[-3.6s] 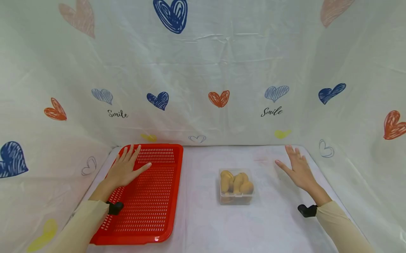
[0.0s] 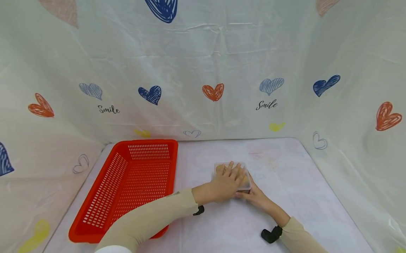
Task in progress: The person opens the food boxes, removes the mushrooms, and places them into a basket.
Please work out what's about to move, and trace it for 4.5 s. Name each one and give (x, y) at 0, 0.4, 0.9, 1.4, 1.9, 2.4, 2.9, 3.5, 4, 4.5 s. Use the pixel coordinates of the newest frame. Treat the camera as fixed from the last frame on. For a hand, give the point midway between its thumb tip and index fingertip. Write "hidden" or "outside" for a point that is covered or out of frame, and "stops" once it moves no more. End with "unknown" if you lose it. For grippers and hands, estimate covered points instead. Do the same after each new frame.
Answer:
clear hinged food box lid: (232, 176) (232, 176) (233, 176) (233, 175) (232, 176) (233, 172) (233, 166) (232, 155) (231, 150) (231, 149)
left hand: (242, 184) (244, 188) (244, 186) (244, 186) (243, 187) (238, 183) (241, 169) (235, 154) (229, 144) (225, 140)

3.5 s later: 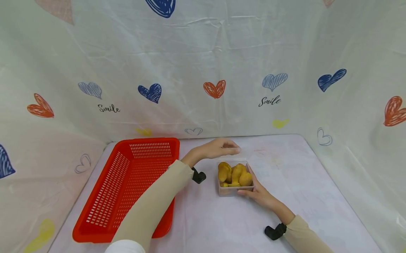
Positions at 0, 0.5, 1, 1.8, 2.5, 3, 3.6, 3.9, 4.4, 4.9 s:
left hand: (238, 152) (231, 142) (227, 138) (220, 135) (217, 139) (217, 142) (217, 146) (217, 145) (217, 140) (211, 133)

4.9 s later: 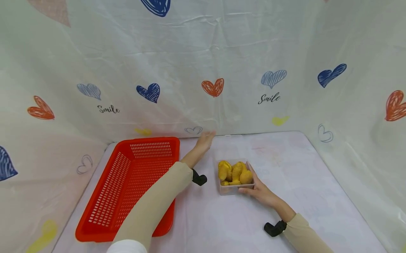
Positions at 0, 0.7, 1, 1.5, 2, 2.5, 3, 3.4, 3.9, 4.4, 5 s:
yellow mushroom: (223, 171) (223, 171) (223, 171) (223, 171) (223, 171) (224, 171) (225, 169) (227, 165) (226, 161) (205, 158) (171, 154)
left hand: (211, 132) (220, 143) (222, 160) (224, 176) (224, 178) (226, 179) (226, 177) (229, 172) (229, 168) (208, 164) (176, 157)

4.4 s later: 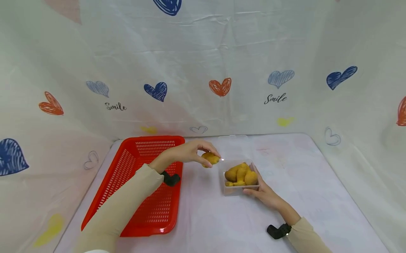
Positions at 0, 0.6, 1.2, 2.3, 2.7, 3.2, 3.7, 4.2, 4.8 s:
yellow mushroom: (211, 158) (178, 153) (160, 157) (166, 160) stops
left hand: (214, 164) (182, 156) (165, 156) (169, 158) (168, 154) (170, 143) (186, 140) (209, 144) (234, 158)

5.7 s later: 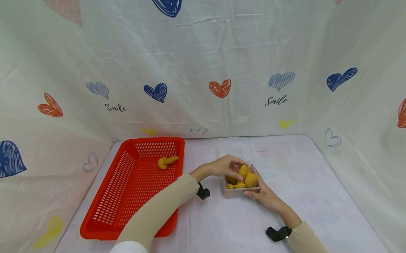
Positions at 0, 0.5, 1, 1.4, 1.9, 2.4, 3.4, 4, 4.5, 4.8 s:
yellow mushroom: (242, 177) (242, 177) (242, 176) (242, 174) (236, 169) (224, 162) (177, 151) (167, 163) (167, 174) (168, 177)
left hand: (244, 174) (244, 175) (244, 173) (244, 171) (237, 167) (224, 161) (176, 147) (166, 161) (166, 172) (167, 175)

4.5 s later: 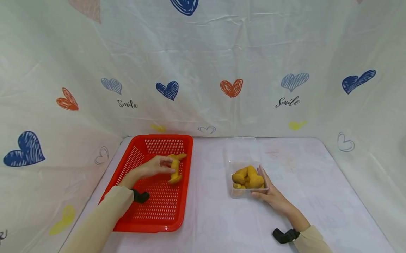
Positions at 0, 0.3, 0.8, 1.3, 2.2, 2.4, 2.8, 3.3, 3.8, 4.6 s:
left hand: (173, 170) (174, 173) (176, 174) (175, 172) (179, 157) (187, 154) (208, 150) (238, 163) (253, 179) (256, 188)

